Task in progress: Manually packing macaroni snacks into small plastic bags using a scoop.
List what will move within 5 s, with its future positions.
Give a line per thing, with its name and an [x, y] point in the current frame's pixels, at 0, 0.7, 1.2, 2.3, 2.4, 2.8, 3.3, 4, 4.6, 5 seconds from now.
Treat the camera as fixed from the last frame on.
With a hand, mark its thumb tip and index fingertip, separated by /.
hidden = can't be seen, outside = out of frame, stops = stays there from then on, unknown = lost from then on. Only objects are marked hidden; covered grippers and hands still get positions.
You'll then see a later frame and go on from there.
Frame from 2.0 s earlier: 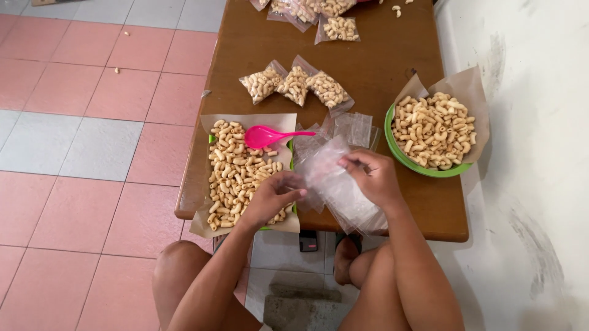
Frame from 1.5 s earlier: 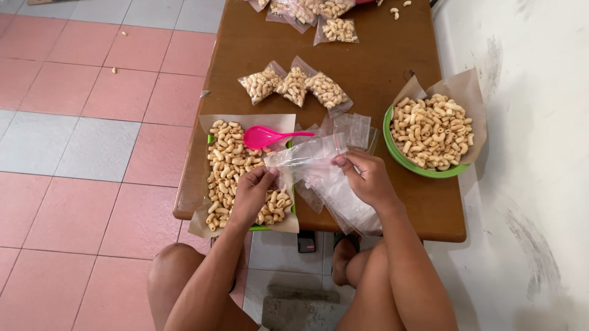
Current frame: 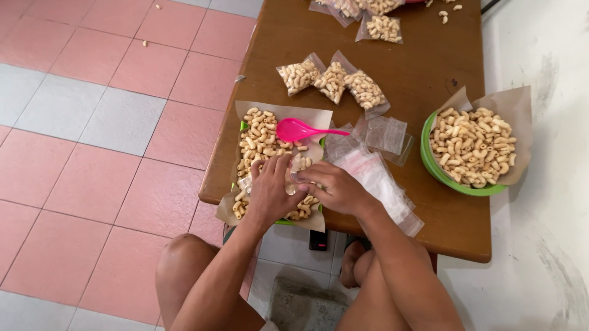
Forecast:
pink plastic scoop: [298, 131] [298, 131] [298, 131] [298, 129] [298, 128] [307, 128] [304, 142] [301, 150] [307, 130] [320, 140]
small clear zip bag: [293, 175] [299, 184] [299, 182] [260, 154] [259, 153] [261, 154] [266, 156] [271, 165] stops
left hand: [305, 192]/[292, 157] [312, 196]/[303, 162] [311, 192]/[302, 156] [275, 159]/[256, 132] [273, 158]/[254, 131] [274, 160]/[255, 134] [278, 163]/[261, 137] [284, 175]/[267, 149] [286, 162]/[264, 138] [281, 171]/[264, 149]
right hand: [299, 187]/[294, 179] [305, 200]/[298, 168] [304, 201]/[297, 163] [323, 144]/[321, 131] [324, 146]/[321, 134] [329, 145]/[326, 137] [323, 151]/[320, 145] [330, 159]/[325, 154] [334, 149]/[332, 141] [340, 154]/[339, 145]

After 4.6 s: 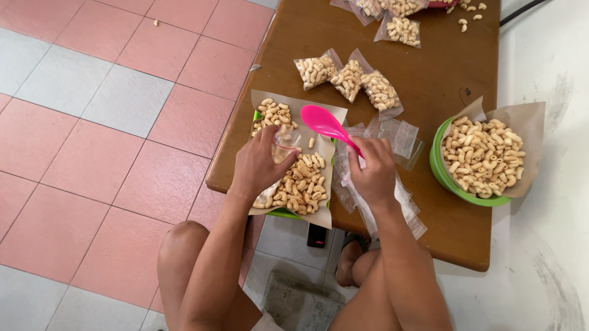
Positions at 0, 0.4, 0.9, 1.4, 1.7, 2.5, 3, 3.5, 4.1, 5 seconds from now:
pink plastic scoop: [325, 124] [333, 137] [313, 149] [311, 152] [315, 134] [320, 133] [327, 140] [313, 156] [323, 138] [323, 133]
small clear zip bag: [281, 156] [280, 155] [279, 156] [278, 157] [279, 153] [273, 160] [253, 181] [252, 196] [281, 185] [285, 179]
left hand: [300, 155]/[278, 129] [293, 164]/[277, 140] [290, 165]/[275, 143] [290, 167]/[273, 147] [293, 164]/[274, 138] [289, 167]/[267, 139] [268, 176]/[244, 149] [268, 195]/[240, 169] [304, 183]/[274, 164] [302, 167]/[282, 145]
right hand: [348, 146]/[348, 138] [350, 152]/[351, 143] [331, 161]/[329, 154] [334, 162]/[330, 157] [339, 149]/[335, 143] [345, 151]/[346, 144] [348, 156]/[343, 149] [336, 162]/[331, 160] [350, 155]/[344, 148] [352, 154]/[348, 144]

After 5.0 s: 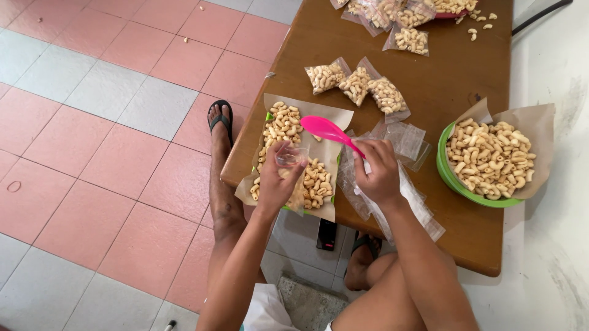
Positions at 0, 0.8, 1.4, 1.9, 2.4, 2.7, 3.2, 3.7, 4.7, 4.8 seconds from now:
pink plastic scoop: [328, 131] [324, 156] [321, 160] [324, 136] [320, 137] [335, 131] [311, 156] [320, 143] [344, 125] [351, 121]
small clear zip bag: [292, 173] [276, 176] [280, 180] [293, 173] [293, 175] [284, 179] [269, 187] [282, 184] [280, 175] [283, 173]
left hand: [308, 162]/[289, 142] [294, 179]/[270, 154] [296, 183]/[274, 160] [310, 172]/[283, 153] [311, 169]/[287, 151] [301, 174]/[278, 153] [277, 170]/[254, 158] [305, 176]/[280, 160] [298, 165]/[276, 149] [301, 163]/[278, 145]
right hand: [354, 150]/[350, 141] [347, 162]/[342, 157] [343, 163]/[338, 162] [352, 153]/[345, 143] [346, 156]/[339, 146] [355, 148]/[352, 138] [329, 162]/[326, 160] [345, 152]/[339, 148] [366, 142]/[365, 134] [372, 142]/[371, 133]

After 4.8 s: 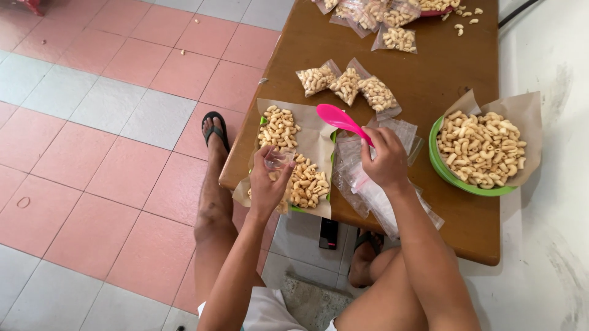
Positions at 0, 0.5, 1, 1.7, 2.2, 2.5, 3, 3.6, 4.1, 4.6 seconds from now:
pink plastic scoop: [341, 120] [350, 117] [388, 171] [393, 166] [404, 146] [402, 137] [404, 134] [392, 132] [390, 135] [367, 135]
small clear zip bag: [278, 173] [293, 142] [293, 139] [283, 127] [283, 129] [282, 129] [280, 126] [289, 126] stops
left hand: [295, 163]/[273, 147] [310, 144]/[288, 118] [312, 142]/[296, 114] [300, 128]/[281, 105] [298, 129]/[282, 106] [299, 127]/[282, 105] [296, 127]/[278, 104] [303, 129]/[286, 105] stops
right hand: [363, 138]/[361, 130] [370, 139]/[370, 129] [401, 214]/[414, 202] [382, 212]/[404, 192] [381, 196]/[409, 181] [378, 185]/[406, 173] [377, 183]/[404, 172] [370, 179]/[397, 168] [372, 181]/[397, 170] [368, 165]/[383, 164]

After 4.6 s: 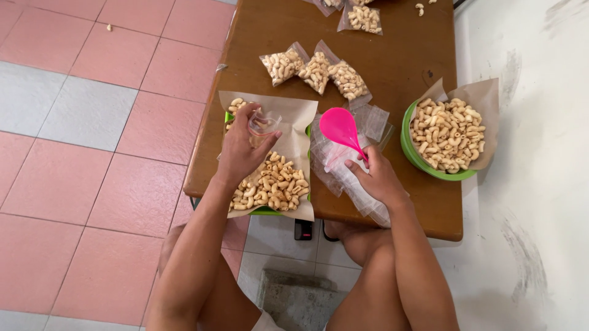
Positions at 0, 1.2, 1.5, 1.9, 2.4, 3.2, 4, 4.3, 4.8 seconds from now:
pink plastic scoop: [342, 130] [298, 141] [294, 133] [293, 145] [295, 144] [315, 105] [295, 159] stops
small clear zip bag: [262, 131] [253, 130] [249, 124] [257, 118] [259, 121] [273, 130] [253, 117] stops
left hand: [281, 133]/[257, 105] [273, 135]/[247, 106] [269, 126]/[239, 100] [277, 121]/[249, 96] [278, 124]/[251, 97] [297, 136]/[275, 105] [271, 115]/[241, 87] [274, 115]/[245, 89] [273, 115]/[247, 89]
right hand: [346, 162]/[360, 160] [320, 157]/[324, 155] [318, 150]/[320, 143] [315, 153]/[316, 149] [324, 147]/[321, 151] [339, 131]/[339, 120] [319, 161]/[317, 162] [323, 160]/[317, 161] [325, 161]/[319, 156]

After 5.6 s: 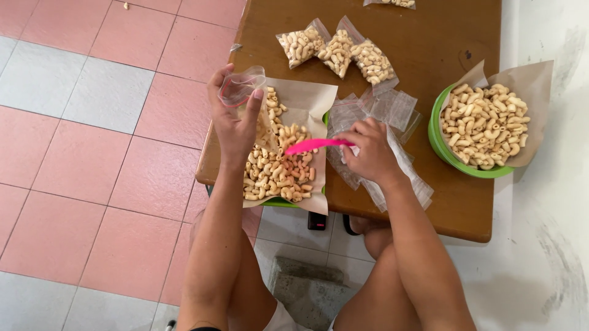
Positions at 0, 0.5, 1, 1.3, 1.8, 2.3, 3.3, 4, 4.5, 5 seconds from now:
pink plastic scoop: [311, 145] [316, 109] [312, 130] [317, 121] [326, 91] [332, 86] [302, 133] [318, 115] [307, 133] [329, 94]
small clear zip bag: [253, 106] [255, 104] [259, 104] [265, 103] [292, 110] [282, 106] [259, 111] [261, 114] [258, 112] [278, 108]
left hand: [258, 92]/[226, 68] [261, 90]/[230, 66] [267, 89]/[240, 67] [287, 98]/[257, 70] [310, 122]/[285, 86] [302, 110]/[280, 73] [238, 84]/[235, 67] [248, 87]/[242, 70] [248, 87]/[240, 70] [302, 115]/[278, 88]
right hand: [341, 150]/[337, 142] [342, 134]/[337, 121] [348, 143]/[335, 134] [355, 138]/[344, 131] [361, 126]/[355, 112] [367, 125]/[364, 108] [334, 142]/[322, 132] [348, 138]/[339, 125] [345, 141]/[332, 139] [369, 125]/[359, 114]

